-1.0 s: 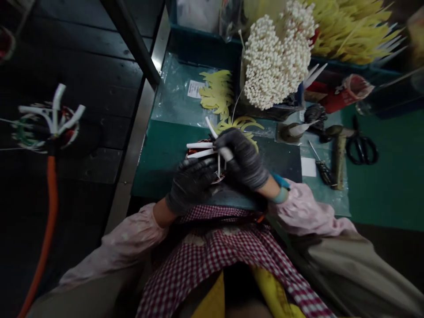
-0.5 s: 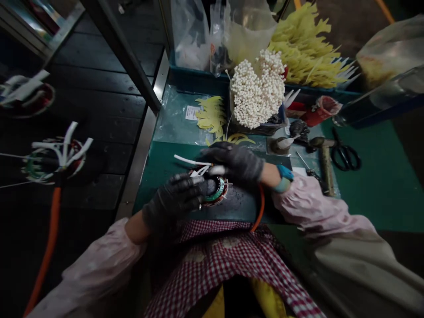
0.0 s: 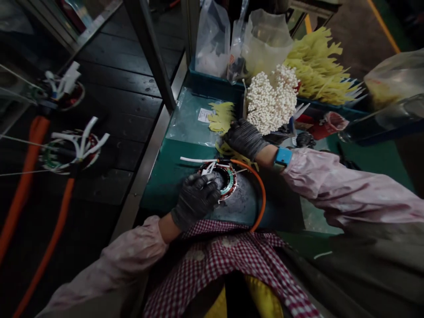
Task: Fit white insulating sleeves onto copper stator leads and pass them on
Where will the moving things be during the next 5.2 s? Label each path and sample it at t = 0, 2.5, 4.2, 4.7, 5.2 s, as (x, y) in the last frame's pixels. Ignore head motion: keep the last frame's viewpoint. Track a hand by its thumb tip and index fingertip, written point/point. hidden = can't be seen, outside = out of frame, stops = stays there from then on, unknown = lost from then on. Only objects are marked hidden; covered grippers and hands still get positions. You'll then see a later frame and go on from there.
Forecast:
copper stator with orange cable: (219, 181) (217, 183) (217, 180) (217, 179) (225, 199)
small white glue bottle: (289, 142) (289, 142) (296, 151) (279, 181) (247, 218)
left hand: (217, 196)/(222, 193) (217, 203)/(221, 191) (196, 192)/(198, 173) (211, 171)/(212, 159) (214, 205)/(218, 181)
right hand: (220, 139)/(224, 145) (224, 205)/(224, 195) (292, 157)/(297, 154) (266, 186)/(264, 184) (234, 222)/(227, 212)

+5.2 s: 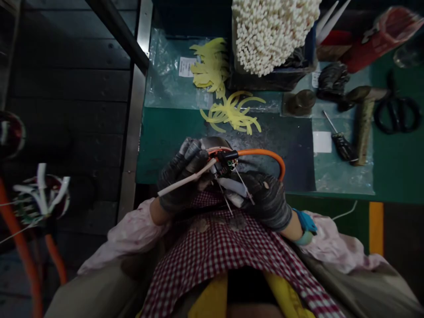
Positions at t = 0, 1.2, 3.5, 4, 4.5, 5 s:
copper stator with orange cable: (216, 168) (245, 151) outside outside stops
small white glue bottle: (232, 186) hidden (306, 92) stops
left hand: (207, 174)/(207, 150) (252, 126)/(242, 127) unknown
right hand: (229, 188)/(222, 180) (256, 159)/(259, 147) (87, 148)/(123, 154) unknown

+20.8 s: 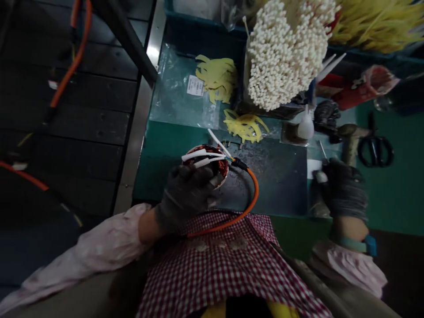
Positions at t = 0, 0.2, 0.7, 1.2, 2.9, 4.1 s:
copper stator with orange cable: (206, 166) (204, 165) (210, 175) (208, 176) (210, 168) (211, 172)
left hand: (213, 189)/(218, 176) (215, 185)/(224, 186) (235, 161)/(242, 158) (245, 170)/(248, 146) (227, 118)/(224, 106) (205, 161)/(207, 142)

